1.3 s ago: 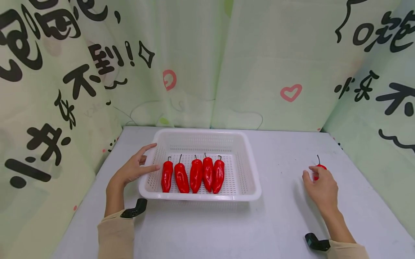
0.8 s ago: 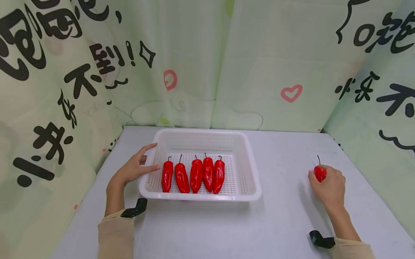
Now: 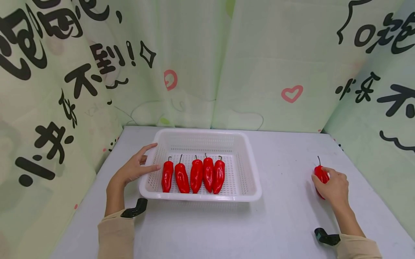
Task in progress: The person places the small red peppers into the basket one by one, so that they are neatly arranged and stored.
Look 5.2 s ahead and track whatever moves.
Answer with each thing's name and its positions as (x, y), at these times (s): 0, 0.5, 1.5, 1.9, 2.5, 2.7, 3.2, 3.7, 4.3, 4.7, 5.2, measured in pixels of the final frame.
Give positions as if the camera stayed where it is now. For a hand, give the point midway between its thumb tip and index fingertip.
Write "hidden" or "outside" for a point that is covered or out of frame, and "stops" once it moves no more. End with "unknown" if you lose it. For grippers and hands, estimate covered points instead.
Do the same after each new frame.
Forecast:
small red pepper: (321, 180) (321, 181) (320, 180) (318, 178) (313, 174) (311, 173) (305, 168) (296, 166) (286, 164) (279, 161) (270, 161)
right hand: (323, 173) (321, 176) (322, 174) (319, 173) (314, 170) (312, 168) (305, 165) (296, 162) (287, 160) (281, 159) (271, 157)

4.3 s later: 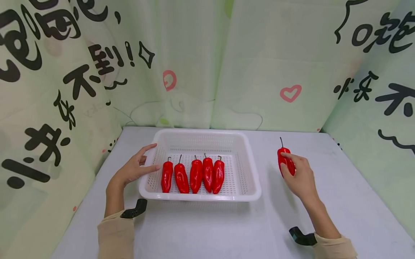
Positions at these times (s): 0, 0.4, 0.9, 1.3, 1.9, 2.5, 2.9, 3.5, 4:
small red pepper: (285, 163) (279, 161) (270, 160) (264, 159) (254, 158) (249, 157) (244, 162) (230, 178) (230, 178)
right hand: (287, 160) (281, 159) (271, 157) (265, 157) (256, 155) (251, 155) stops

